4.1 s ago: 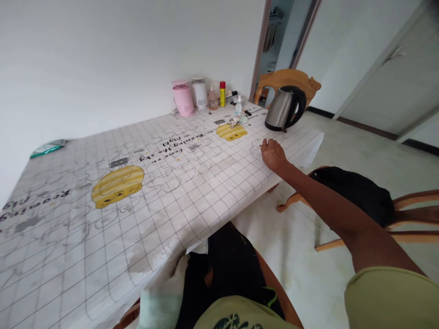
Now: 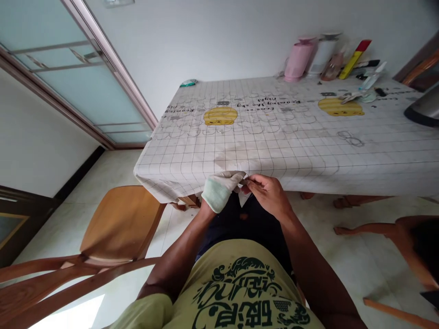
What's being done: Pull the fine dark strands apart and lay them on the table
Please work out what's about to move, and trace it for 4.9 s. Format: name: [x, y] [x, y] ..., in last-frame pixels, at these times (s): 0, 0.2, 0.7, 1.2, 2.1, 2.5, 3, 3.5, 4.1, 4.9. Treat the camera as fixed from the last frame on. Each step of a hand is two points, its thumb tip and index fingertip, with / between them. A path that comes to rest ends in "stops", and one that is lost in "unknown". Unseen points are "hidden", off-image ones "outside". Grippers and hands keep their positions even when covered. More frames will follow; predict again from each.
fine thread strand: [244, 181] [243, 184] [243, 186] [239, 185] [240, 189] [244, 184] [246, 178] [245, 179] [239, 181] [244, 179]
left hand: [242, 173]/[245, 174] [237, 171]/[238, 173] [232, 171]/[236, 174] [238, 175]/[242, 182] [237, 181]/[243, 179] [236, 180]/[241, 177] [239, 183]/[243, 178] [242, 185]/[244, 180] [236, 184]/[239, 183] [239, 184]/[242, 181]
right hand: [246, 182]/[241, 183] [255, 178]/[248, 178] [248, 188]/[244, 185] [241, 187]/[237, 186] [244, 189]/[235, 199] [247, 186]/[246, 182] [251, 179]/[246, 179] [248, 181]/[242, 180] [246, 186]/[234, 183] [248, 180]/[242, 181]

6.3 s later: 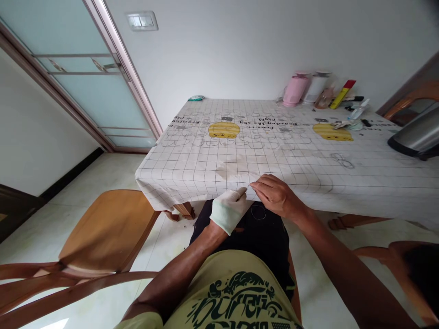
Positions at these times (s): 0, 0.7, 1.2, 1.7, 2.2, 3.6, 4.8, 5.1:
fine thread strand: [257, 212] [257, 207] [260, 212] [262, 216] [262, 216] [260, 202] [256, 189] [264, 198]
left hand: [243, 195]/[246, 188] [239, 188]/[243, 184] [243, 189]/[247, 188] [245, 191]/[250, 190] [245, 190]/[249, 192] [249, 189]/[251, 188] [248, 192]/[245, 183] [256, 196]/[259, 197]
right hand: [256, 190]/[248, 190] [254, 189]/[253, 179] [256, 189]/[248, 181] [257, 189]/[248, 185] [256, 194]/[246, 191] [260, 182]/[258, 181] [260, 178]/[258, 181] [262, 175]/[260, 178]

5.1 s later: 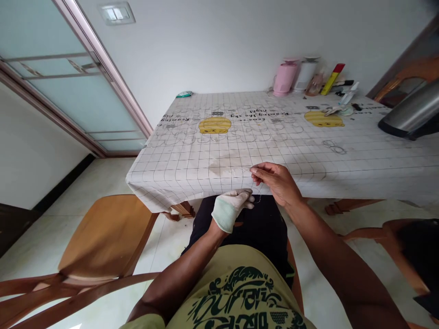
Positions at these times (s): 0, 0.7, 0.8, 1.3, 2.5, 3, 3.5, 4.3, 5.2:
fine thread strand: [257, 192] [255, 201] [254, 201] [254, 203] [246, 192] [242, 201] [241, 202] [244, 208] [246, 206]
left hand: [249, 191]/[253, 191] [251, 194]/[254, 201] stops
right hand: [253, 169]/[251, 172] [241, 188]/[241, 186] [242, 188]/[241, 186] [240, 189]/[240, 188] [251, 184]/[249, 187] [240, 187]/[239, 188] [243, 195]/[243, 201] [242, 196]/[239, 199] [243, 192]/[239, 194]

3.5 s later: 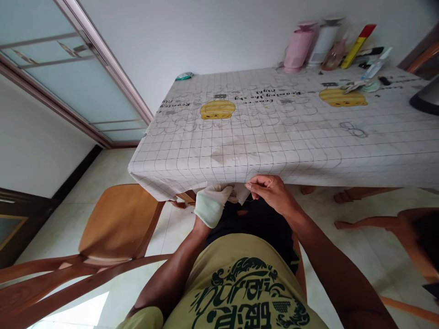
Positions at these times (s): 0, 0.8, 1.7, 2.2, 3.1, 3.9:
fine thread strand: [246, 192] [248, 199] [250, 197] [246, 191] [226, 194] [223, 199]
left hand: [232, 186]/[236, 188] [237, 169]/[241, 172] [232, 166]/[236, 169] [239, 191]/[244, 202] [220, 194]/[225, 202] [209, 191]/[216, 202]
right hand: [247, 185]/[247, 191] [246, 186]/[243, 189] [248, 182]/[243, 184] [250, 182]/[246, 186] [228, 186]/[226, 188] [225, 188]/[225, 186]

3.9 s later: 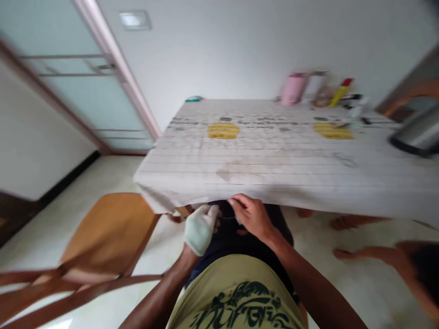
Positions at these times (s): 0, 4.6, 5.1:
right hand: [230, 204]/[228, 202] [349, 165]/[354, 162] unknown

